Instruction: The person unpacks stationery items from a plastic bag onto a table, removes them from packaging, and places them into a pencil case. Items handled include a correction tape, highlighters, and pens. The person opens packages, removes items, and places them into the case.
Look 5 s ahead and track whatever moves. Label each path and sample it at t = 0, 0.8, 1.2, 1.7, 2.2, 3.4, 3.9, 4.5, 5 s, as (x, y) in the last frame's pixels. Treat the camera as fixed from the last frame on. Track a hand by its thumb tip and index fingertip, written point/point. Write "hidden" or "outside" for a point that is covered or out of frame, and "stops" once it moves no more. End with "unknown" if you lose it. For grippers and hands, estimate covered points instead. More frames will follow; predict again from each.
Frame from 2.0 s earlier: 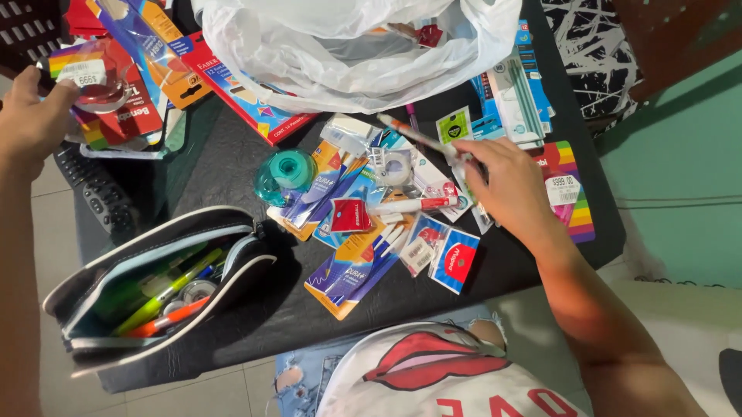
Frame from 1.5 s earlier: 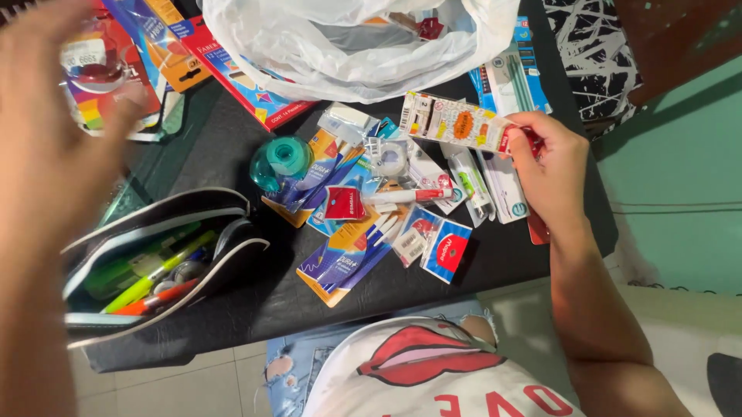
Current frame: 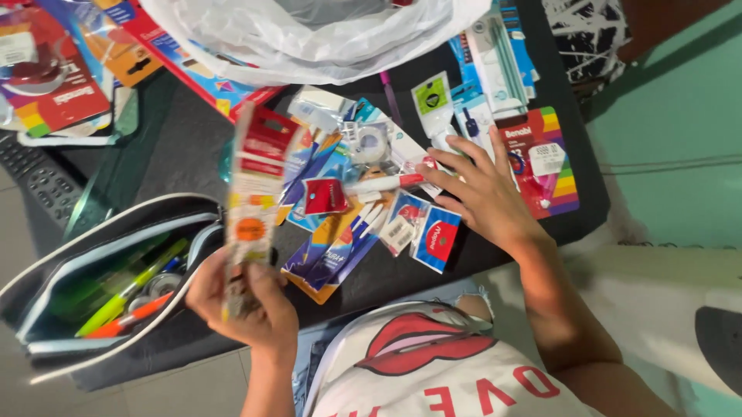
long red and white Filgo package: (255, 203) (327, 207) (242, 194) (62, 104) (120, 80) (109, 84) stops
blue and red Maped packet: (437, 237) (437, 237) (437, 237) (437, 237) (437, 237) (447, 238) (467, 223) (483, 213) (444, 222)
left hand: (250, 270)/(225, 267) (288, 254)/(299, 231) (183, 272)/(186, 234) outside (39, 45)/(12, 23) (384, 259)/(383, 235) (373, 236)/(373, 220) (334, 135)/(325, 91) (330, 133)/(315, 118)
right hand: (437, 198)/(420, 173) (423, 196)/(419, 164) (427, 197)/(421, 167) (443, 184)/(441, 170) (455, 197)/(454, 184) (443, 245)/(438, 222) (477, 202)/(475, 200) (499, 189)/(496, 187) (457, 205)/(450, 200)

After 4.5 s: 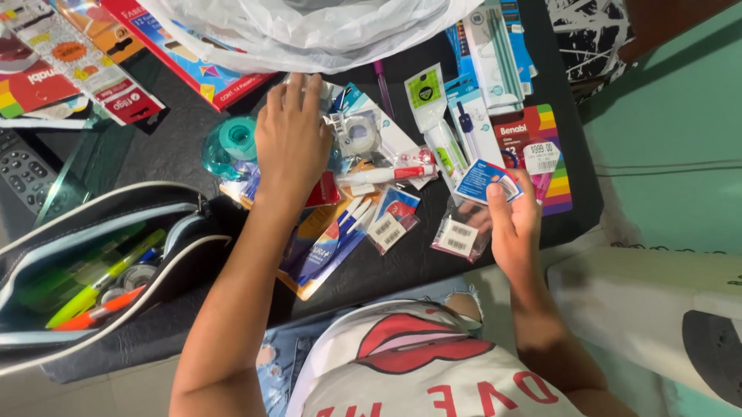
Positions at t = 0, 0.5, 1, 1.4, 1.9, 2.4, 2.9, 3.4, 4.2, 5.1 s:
blue and red Maped packet: (473, 208) (433, 218) (384, 248) (387, 246) (402, 238) outside outside outside stops
small Maped packet with barcode label: (392, 220) (392, 220) (396, 230) (400, 238) (406, 251) (340, 15) outside hidden hidden hidden
tape roll in clear packet: (356, 131) (356, 131) (356, 131) (356, 131) (356, 131) (356, 131) (356, 131) (356, 131) (378, 74) hidden
left hand: (323, 124)/(314, 77) (319, 121)/(303, 105) (301, 118)/(295, 126) (305, 118)/(305, 119) (304, 89)/(299, 82) (304, 80)/(294, 47) (307, 79)/(278, 30) (292, 91)/(293, 45) (320, 90)/(301, 48) (318, 97)/(304, 56)
right hand: (491, 185)/(488, 183) (446, 200)/(440, 195) (377, 216)/(383, 212) (388, 211)/(379, 216) (414, 215)/(389, 206) outside outside unknown

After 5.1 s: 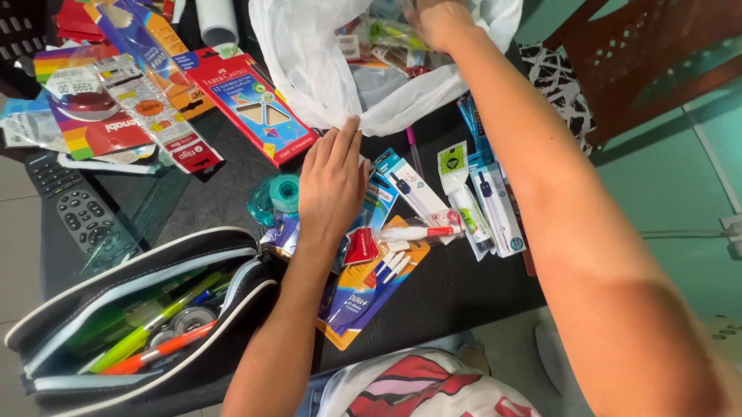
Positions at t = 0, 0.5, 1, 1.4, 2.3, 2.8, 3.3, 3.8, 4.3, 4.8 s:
white and teal compass package: (496, 206) (496, 206) (496, 206) (496, 206) (525, 190) (469, 238) (458, 245) stops
white packs of teal pencils: (511, 133) (511, 133) (511, 133) (511, 133) (511, 133) (511, 133) (511, 133) (517, 117) (505, 111) (376, 14)
right hand: (408, 7)/(420, 9) (440, 126)/(433, 124) (435, 239)/(434, 221) (428, 265)/(422, 250) (537, 210)/(557, 185) (486, 255)/(477, 233) (496, 207)/(502, 189) (516, 165)/(520, 119) (546, 155)/(517, 106) (383, 35)/(354, 13)

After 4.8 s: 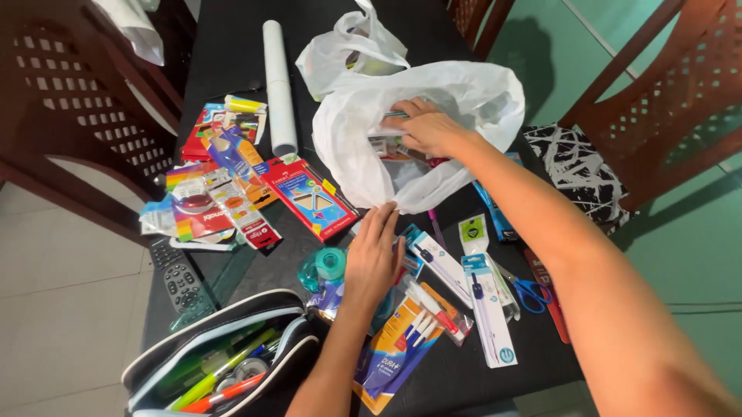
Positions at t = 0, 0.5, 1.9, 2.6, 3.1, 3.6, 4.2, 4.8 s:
white packs of teal pencils: (400, 122) (405, 125) (399, 139) hidden hidden hidden hidden hidden
blue colored pencil box: (499, 208) (499, 208) (590, 197) (391, 139) (382, 141) (381, 132) stops
rainbow Benabi pack with pink correction tape: (550, 295) (550, 295) (550, 295) (550, 295) (550, 295) (550, 295) (556, 283) (575, 248)
left hand: (403, 237)/(398, 209) (403, 233)/(397, 206) (400, 234)/(391, 207) (378, 223)/(379, 208) (382, 224)/(375, 203) (386, 226)/(379, 205) stops
right hand: (406, 135)/(383, 122) (414, 140)/(402, 137) (589, 220)/(581, 168) (388, 158)/(380, 111) (366, 148)/(376, 116) (489, 171)/(480, 160) (555, 304)/(576, 264) (585, 271)/(584, 234)

